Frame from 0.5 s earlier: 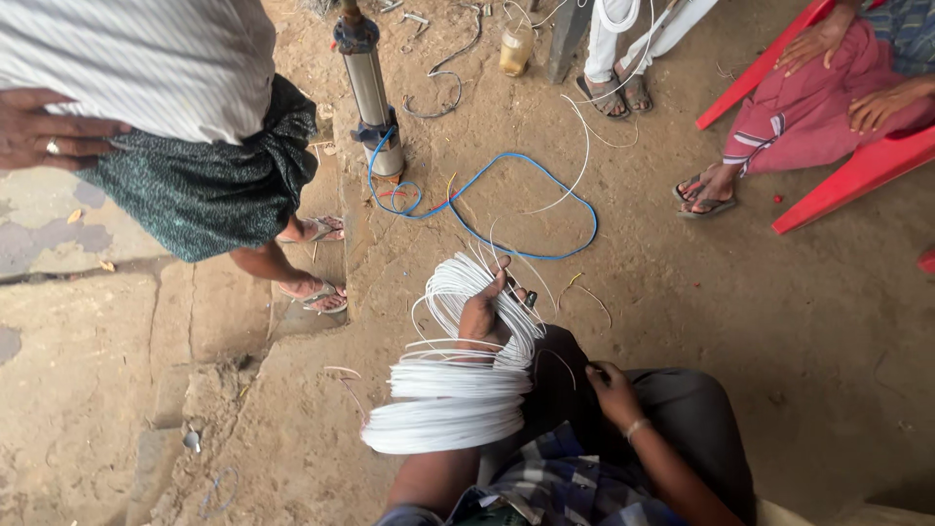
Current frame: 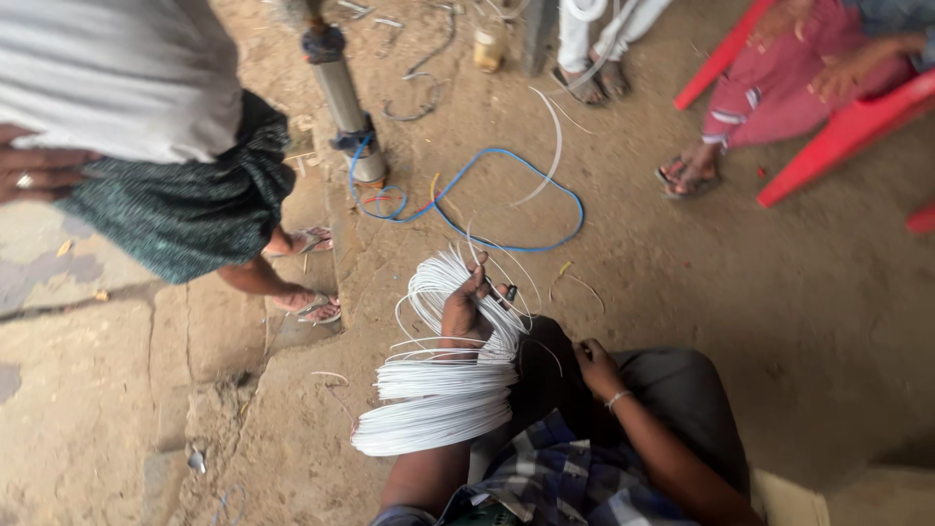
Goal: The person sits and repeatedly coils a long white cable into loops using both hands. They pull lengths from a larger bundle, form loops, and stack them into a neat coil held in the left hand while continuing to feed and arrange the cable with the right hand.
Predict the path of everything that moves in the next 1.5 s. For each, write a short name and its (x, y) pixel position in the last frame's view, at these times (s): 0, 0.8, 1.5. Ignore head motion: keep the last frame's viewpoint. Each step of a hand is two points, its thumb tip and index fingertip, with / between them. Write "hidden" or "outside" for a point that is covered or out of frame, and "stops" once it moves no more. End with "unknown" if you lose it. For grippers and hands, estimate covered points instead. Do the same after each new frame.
coiled white cable bundle: (443, 373) (431, 381) (423, 369)
left hand: (476, 269)/(486, 255) (468, 274)/(474, 281) (456, 260)/(464, 247)
right hand: (566, 333)/(573, 336) (422, 232)/(414, 197) (674, 363)/(687, 347)

